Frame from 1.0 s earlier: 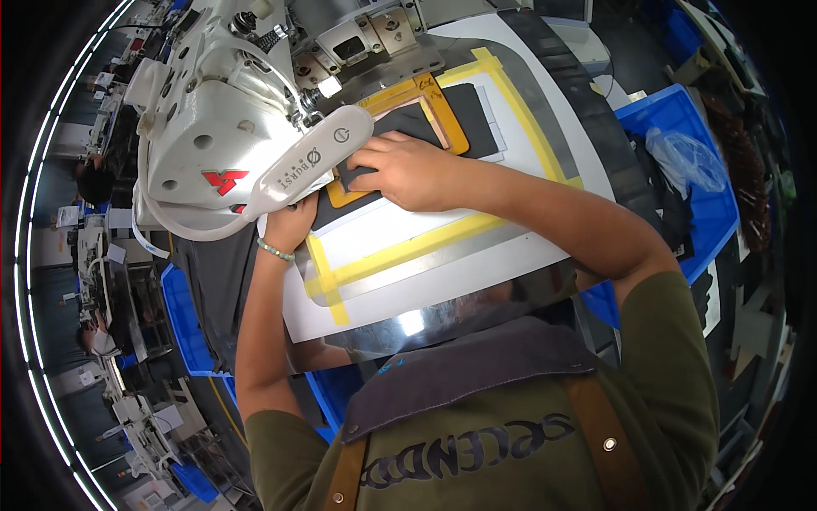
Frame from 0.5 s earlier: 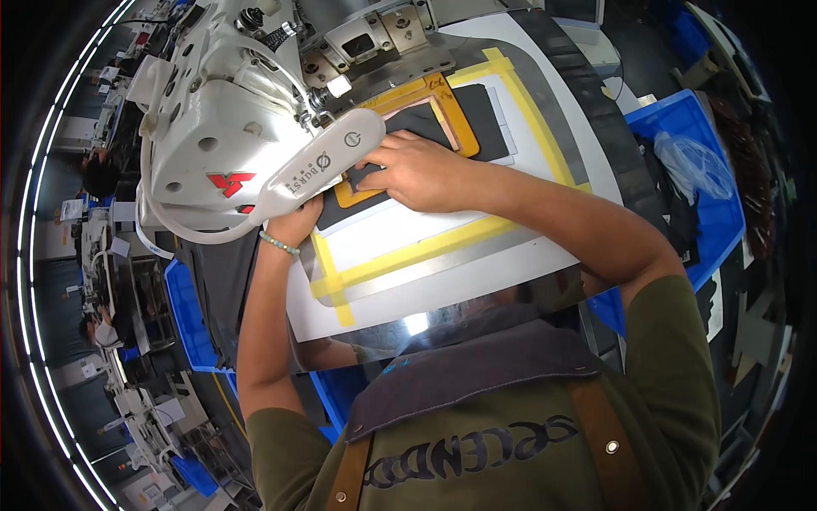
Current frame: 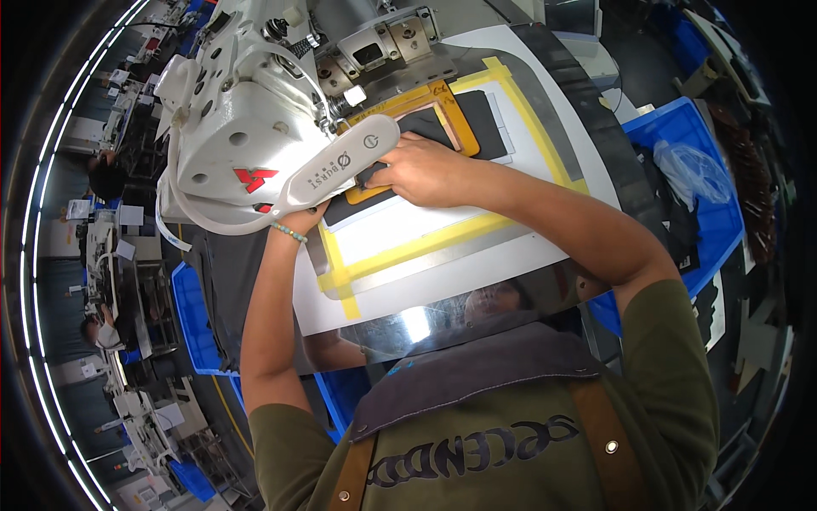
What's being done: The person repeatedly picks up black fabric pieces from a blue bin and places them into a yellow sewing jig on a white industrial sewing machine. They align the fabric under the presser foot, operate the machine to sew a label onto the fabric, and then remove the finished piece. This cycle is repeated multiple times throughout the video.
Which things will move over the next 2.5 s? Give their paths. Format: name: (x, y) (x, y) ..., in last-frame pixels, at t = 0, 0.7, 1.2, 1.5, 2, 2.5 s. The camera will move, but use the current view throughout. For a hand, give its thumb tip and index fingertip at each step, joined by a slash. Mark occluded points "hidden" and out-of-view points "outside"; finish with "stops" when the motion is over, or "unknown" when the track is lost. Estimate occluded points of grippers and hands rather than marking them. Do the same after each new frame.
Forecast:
black fabric piece: (411, 153) (406, 161) (409, 189) stops
left hand: (331, 190)/(330, 169) (320, 187)/(322, 166) (308, 188)/(306, 168) (305, 207)/(306, 191) (416, 224)/(423, 194) (431, 212)/(432, 188)
right hand: (395, 182)/(370, 186) (387, 168)/(370, 166) (397, 195)/(372, 193) (419, 196)/(396, 188) (462, 202)/(456, 184) (460, 173)/(454, 155)

